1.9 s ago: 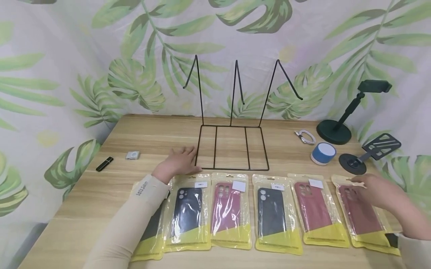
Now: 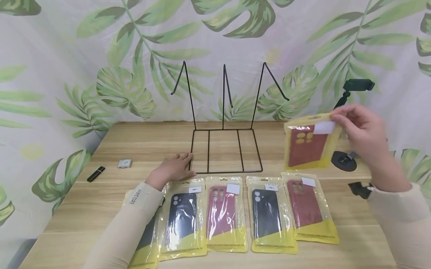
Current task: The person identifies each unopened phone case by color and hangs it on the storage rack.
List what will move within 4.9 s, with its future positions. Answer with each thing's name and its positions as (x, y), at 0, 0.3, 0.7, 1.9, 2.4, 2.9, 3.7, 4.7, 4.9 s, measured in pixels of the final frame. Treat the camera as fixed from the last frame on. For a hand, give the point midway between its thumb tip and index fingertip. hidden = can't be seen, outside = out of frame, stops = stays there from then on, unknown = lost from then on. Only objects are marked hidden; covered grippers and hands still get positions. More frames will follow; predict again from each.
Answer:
red phone case in yellow packet: (310, 143) (286, 131) (277, 127) (267, 105) (261, 95) stops
red phone case in yellow packet: (308, 206) (308, 206) (308, 206) (308, 206) (308, 206) (308, 206) (308, 206) (305, 167) (301, 159)
right hand: (321, 118) (297, 102) (289, 98) (275, 79) (271, 72) (284, 94) (299, 175) (319, 143) (316, 133)

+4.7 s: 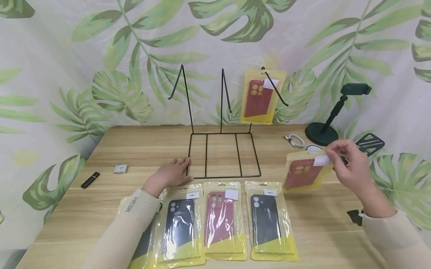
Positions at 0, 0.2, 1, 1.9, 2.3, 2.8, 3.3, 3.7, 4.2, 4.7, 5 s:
red phone case in yellow packet: (304, 172) (302, 165) (278, 132) (263, 112) (260, 106) (258, 101) stops
black phone case in yellow packet: (269, 220) (269, 220) (269, 220) (269, 220) (269, 220) (269, 220) (269, 220) (269, 220) (268, 210) (266, 196) (262, 173)
right hand: (319, 147) (316, 138) (289, 102) (276, 84) (272, 77) (278, 81) (264, 166) (267, 183) (270, 175) (270, 161) (267, 147)

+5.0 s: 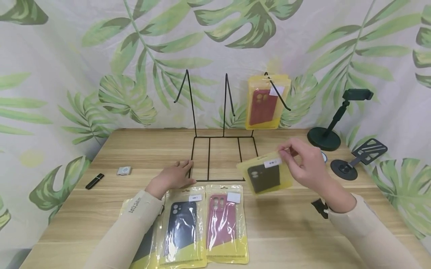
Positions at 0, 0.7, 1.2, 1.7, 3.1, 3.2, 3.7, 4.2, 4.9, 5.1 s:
black phone case in yellow packet: (265, 175) (234, 142) (232, 132) (228, 115) (226, 104) stops
pinkish-red phone case in yellow packet: (226, 223) (226, 223) (226, 223) (226, 223) (226, 223) (226, 223) (226, 223) (225, 223) (235, 209) (237, 197)
right hand: (270, 150) (244, 115) (239, 106) (232, 92) (239, 126) (235, 143) (226, 188) (231, 190) (242, 174) (249, 169)

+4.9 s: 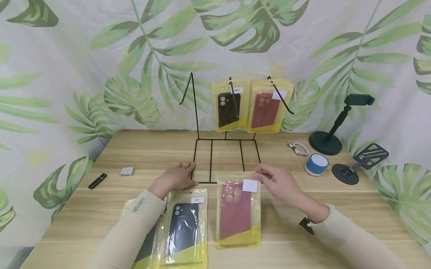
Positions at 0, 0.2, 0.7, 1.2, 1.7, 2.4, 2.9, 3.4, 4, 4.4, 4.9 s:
pinkish-red phone case in yellow packet: (238, 211) (240, 198) (270, 169) (283, 143) (277, 134) (269, 118) (269, 115) (272, 115) stops
right hand: (245, 175) (252, 170) (288, 144) (302, 120) (291, 111) (282, 97) (281, 94) (259, 164) (252, 173) stops

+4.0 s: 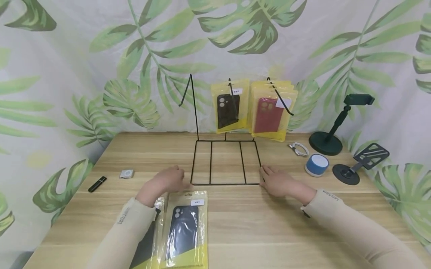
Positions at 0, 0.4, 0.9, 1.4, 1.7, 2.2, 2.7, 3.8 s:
black phone case in yellow packet: (185, 231) (185, 231) (187, 228) (218, 192) (233, 165) (239, 148) (234, 132) (230, 112)
left hand: (182, 182) (169, 198) (173, 189) (198, 164) (210, 138) (218, 119) (216, 106) (213, 88)

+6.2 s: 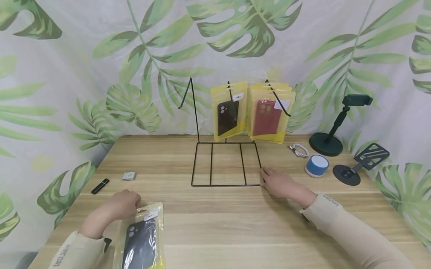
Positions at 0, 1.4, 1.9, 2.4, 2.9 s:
black phone case in yellow packet: hidden (219, 177) (238, 151) (233, 141) (232, 127)

